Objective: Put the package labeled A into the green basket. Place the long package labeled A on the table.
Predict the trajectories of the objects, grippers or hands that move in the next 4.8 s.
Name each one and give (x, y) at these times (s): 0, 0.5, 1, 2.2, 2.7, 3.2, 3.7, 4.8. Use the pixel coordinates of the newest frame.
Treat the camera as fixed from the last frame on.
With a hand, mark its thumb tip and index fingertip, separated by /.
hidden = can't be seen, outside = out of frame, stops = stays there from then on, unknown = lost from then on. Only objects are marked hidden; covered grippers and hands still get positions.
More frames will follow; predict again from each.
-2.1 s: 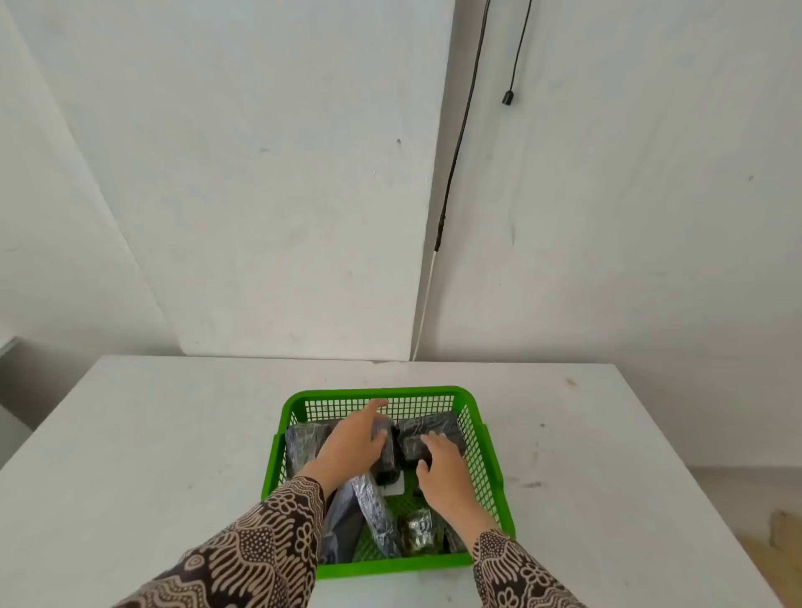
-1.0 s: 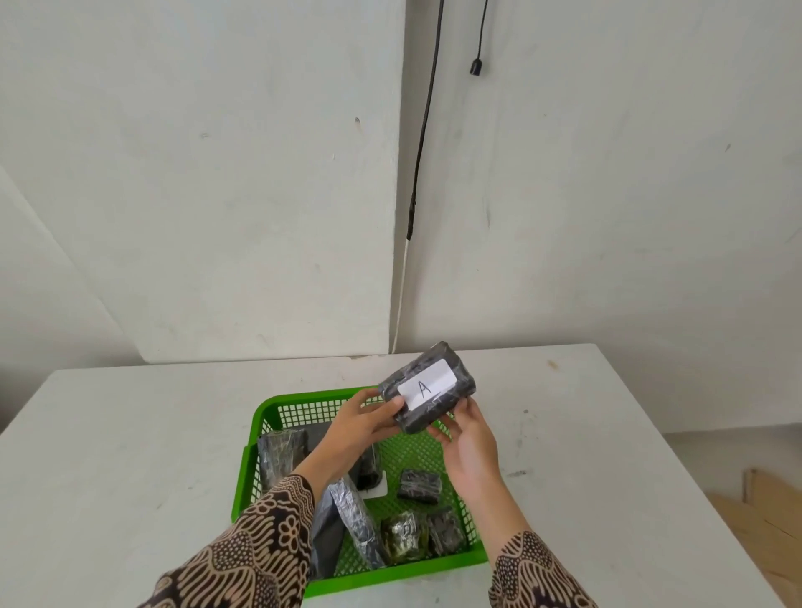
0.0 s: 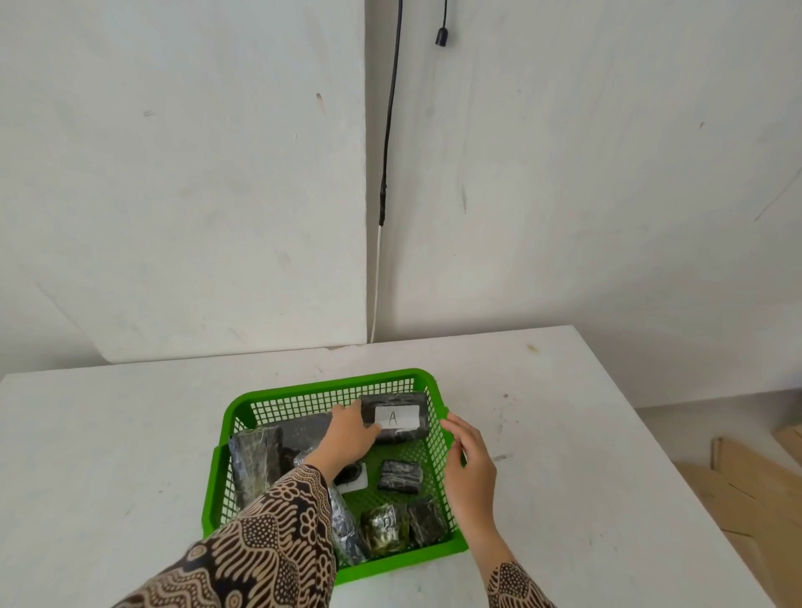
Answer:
medium dark rectangular package labeled A: (395, 417) (392, 418) (375, 446) stops
long thin silvery package labeled A: (345, 527) (345, 527) (345, 527) (343, 467) (511, 506) (500, 549) stops
long black package labeled A: (292, 540) (292, 540) (292, 540) (292, 540) (292, 540) (292, 540) (298, 524) (324, 411)
left hand: (379, 424)/(355, 398) (375, 433)/(363, 400) (312, 409)/(323, 393) (317, 428)/(310, 399) (310, 457)/(302, 434) (273, 457)/(269, 437) (262, 481)/(265, 456) (310, 435)/(309, 417)
right hand: (455, 443)/(439, 421) (454, 445)/(438, 424) (434, 443)/(418, 426) (395, 453)/(390, 430) (527, 503)/(526, 493) (483, 454)/(489, 429) (300, 505)/(336, 481) (359, 415)/(367, 394)

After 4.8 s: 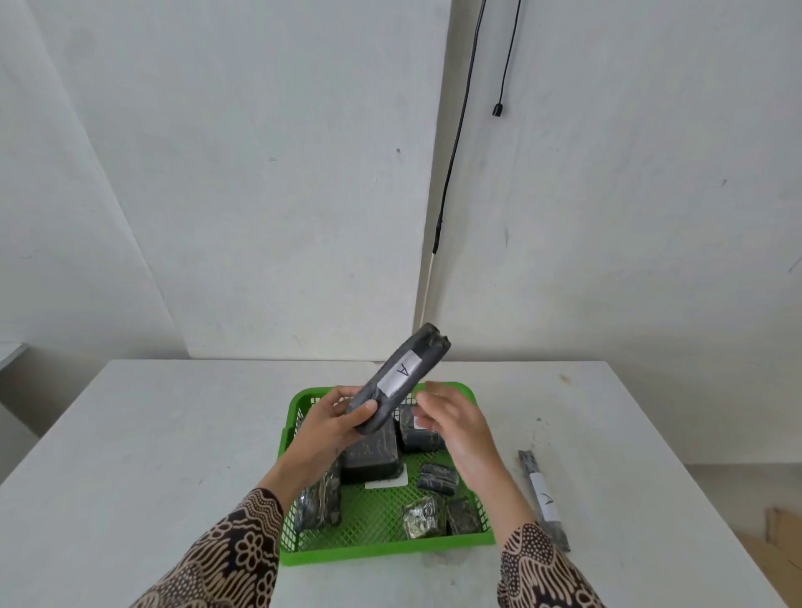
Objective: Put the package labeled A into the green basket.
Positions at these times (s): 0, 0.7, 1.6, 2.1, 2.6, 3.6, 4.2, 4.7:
long black package labeled A: (399, 377) (392, 431) (350, 526) stops
dark olive package with yellow A label: (320, 494) (320, 494) (305, 432) (324, 403) (403, 377) (377, 412) (340, 482) (341, 488)
left hand: (375, 409)/(373, 398) (363, 415)/(362, 410) (311, 414)/(288, 386) (320, 408)/(307, 386) (378, 369)/(376, 341) (301, 433)/(291, 411) (286, 444)/(283, 428) (287, 444)/(282, 426)
right hand: (417, 396)/(421, 385) (405, 439)/(400, 416) (375, 505)/(365, 499) (389, 437)/(384, 442) (446, 383)/(461, 369) (405, 421)/(413, 410) (374, 471)/(377, 457) (367, 482)/(375, 464)

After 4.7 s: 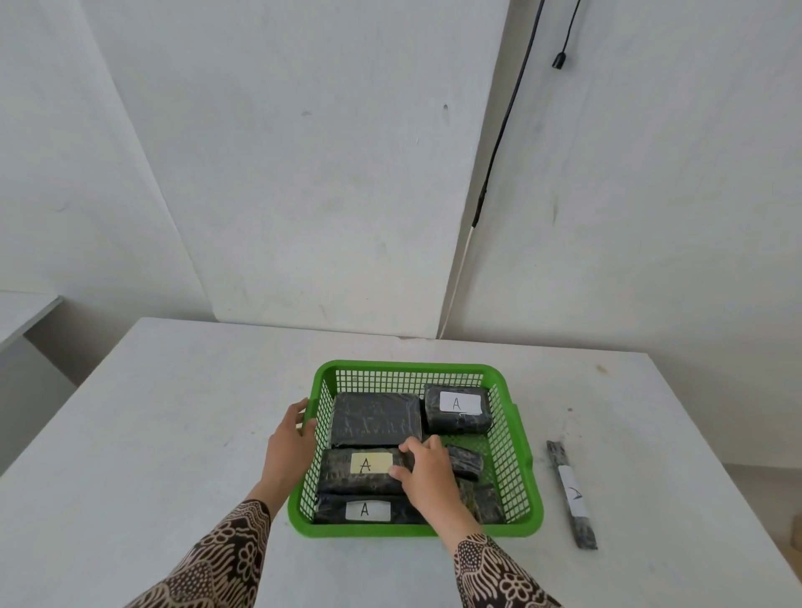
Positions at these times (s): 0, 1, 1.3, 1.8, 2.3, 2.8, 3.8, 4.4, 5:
large flat black package labeled A: (377, 419) (377, 402) (377, 401) (416, 353) (406, 356) (418, 338) (398, 399) (371, 404) (370, 412)
left hand: (312, 417)/(306, 398) (361, 440)/(357, 427) (362, 442)/(344, 432) (361, 412)/(359, 417) (332, 314)/(368, 334) (360, 347)/(367, 327) (376, 380)/(380, 358) (316, 421)/(328, 399) (322, 426)/(327, 398)
right hand: (390, 461)/(399, 443) (410, 419)/(417, 421) (407, 412)/(428, 401) (449, 387)/(459, 367) (463, 387)/(463, 355) (476, 357)/(491, 322) (450, 380)/(454, 353) (405, 422)/(417, 414) (398, 424)/(399, 409)

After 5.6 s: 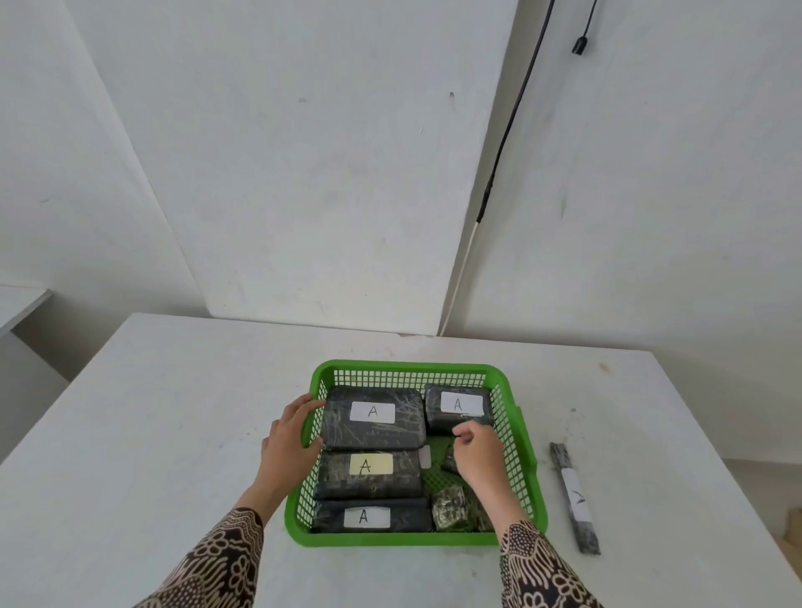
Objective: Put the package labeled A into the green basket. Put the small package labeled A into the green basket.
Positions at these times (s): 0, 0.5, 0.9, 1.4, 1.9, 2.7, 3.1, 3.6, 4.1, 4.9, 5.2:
small black package with wide white A label: (451, 459) (462, 441) (488, 395) (485, 421) (478, 447) stops
small shiny olive package labeled A: (451, 508) (451, 508) (451, 508) (451, 508) (451, 508) (451, 508) (488, 395) (511, 391) (477, 425) (470, 457) (491, 476)
small dark square package with blue A label: (482, 516) (482, 516) (482, 516) (482, 516) (482, 516) (482, 516) (482, 516) (482, 516) (482, 516) (524, 432) (556, 426)
left hand: (322, 440)/(327, 401) (382, 428)/(376, 387) (465, 398)/(464, 378) (472, 416)/(462, 406) (473, 445)/(460, 440) (460, 424)/(463, 429) (465, 373)/(477, 393) (493, 408)/(491, 393) (472, 412)/(461, 394) (464, 456)/(443, 443) (478, 471)/(467, 477)
right hand: (463, 435)/(454, 429) (459, 453)/(463, 442) (510, 376)/(486, 392) (527, 417)/(525, 415) (524, 457)/(525, 427) (454, 487)/(465, 482) (496, 423)/(504, 394) (514, 396)/(536, 370) (502, 411)/(496, 391) (510, 432)/(515, 405) (545, 433)/(551, 398)

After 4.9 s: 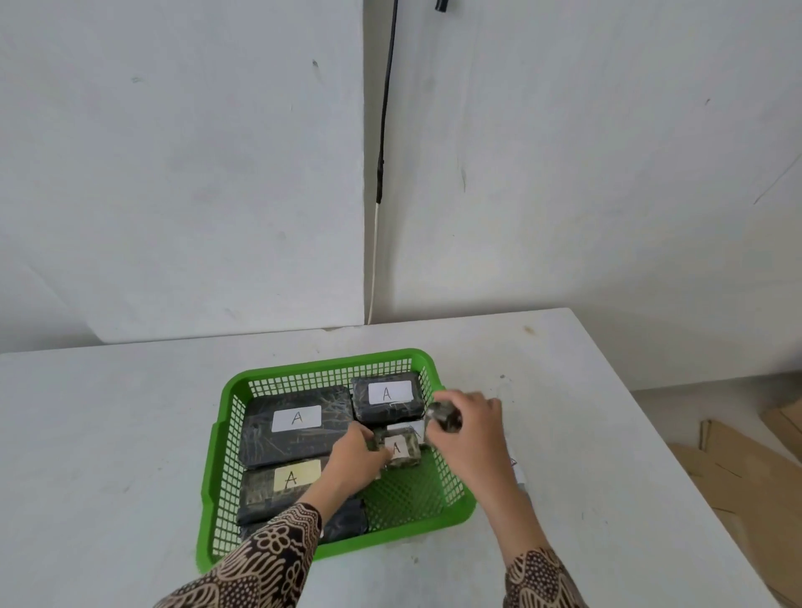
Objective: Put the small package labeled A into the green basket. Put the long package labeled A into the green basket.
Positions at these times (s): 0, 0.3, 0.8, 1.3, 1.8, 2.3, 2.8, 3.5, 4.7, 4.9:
long thin silvery package labeled A: (519, 474) (519, 474) (519, 474) (519, 474) (510, 466) (511, 464) (510, 463) (509, 460) (453, 378) (409, 389)
small shiny olive package labeled A: (397, 448) (420, 462) stops
small dark square package with blue A label: (442, 415) (471, 403) (447, 391) (415, 435) (420, 495) (429, 497) (422, 493) (424, 503) stops
left hand: (392, 448)/(372, 437) (409, 459)/(398, 468) (417, 375)/(425, 387) (415, 434)/(411, 412) (421, 488)/(401, 482) (427, 497)/(403, 474) (418, 487)/(412, 497) (399, 448)/(409, 446) (429, 383)/(426, 376) (411, 380)/(397, 375)
right hand: (429, 418)/(432, 389) (462, 413)/(464, 376) (451, 416)/(470, 362) (474, 439)/(482, 404) (498, 500)/(515, 485) (503, 498)/(516, 480) (503, 498)/(516, 480) (504, 498)/(516, 479) (461, 423)/(476, 397) (419, 430)/(436, 402)

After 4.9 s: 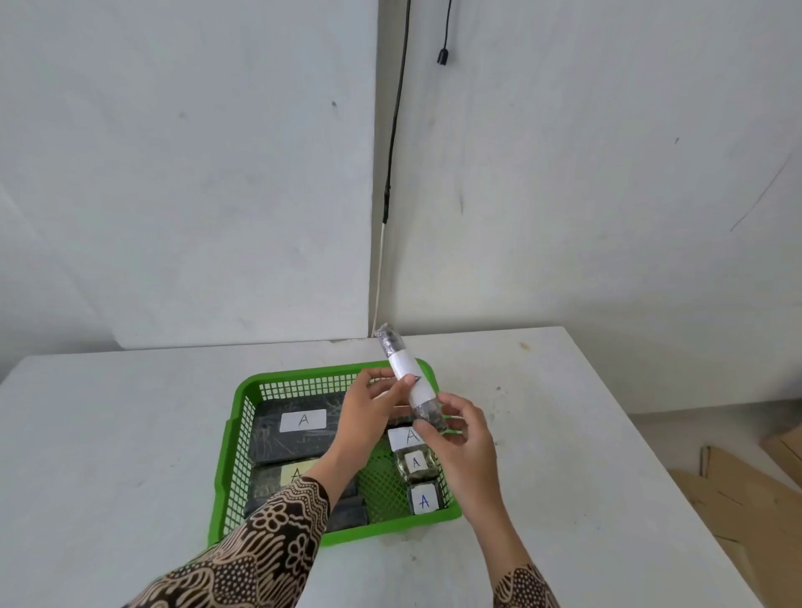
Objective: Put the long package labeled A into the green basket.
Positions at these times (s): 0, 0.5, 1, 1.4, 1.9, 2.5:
long thin silvery package labeled A: (410, 377) (390, 470) (370, 473) (368, 470) (366, 466) (368, 481)
left hand: (411, 378)/(399, 375) (325, 459)/(322, 431) (323, 476)/(316, 435) (311, 456)/(310, 426) (231, 469)/(225, 438) (249, 411)/(242, 376)
right hand: (418, 422)/(434, 398) (394, 478)/(397, 466) (373, 502)/(379, 484) (374, 492)/(380, 477) (339, 512)/(358, 500) (403, 402)/(394, 383)

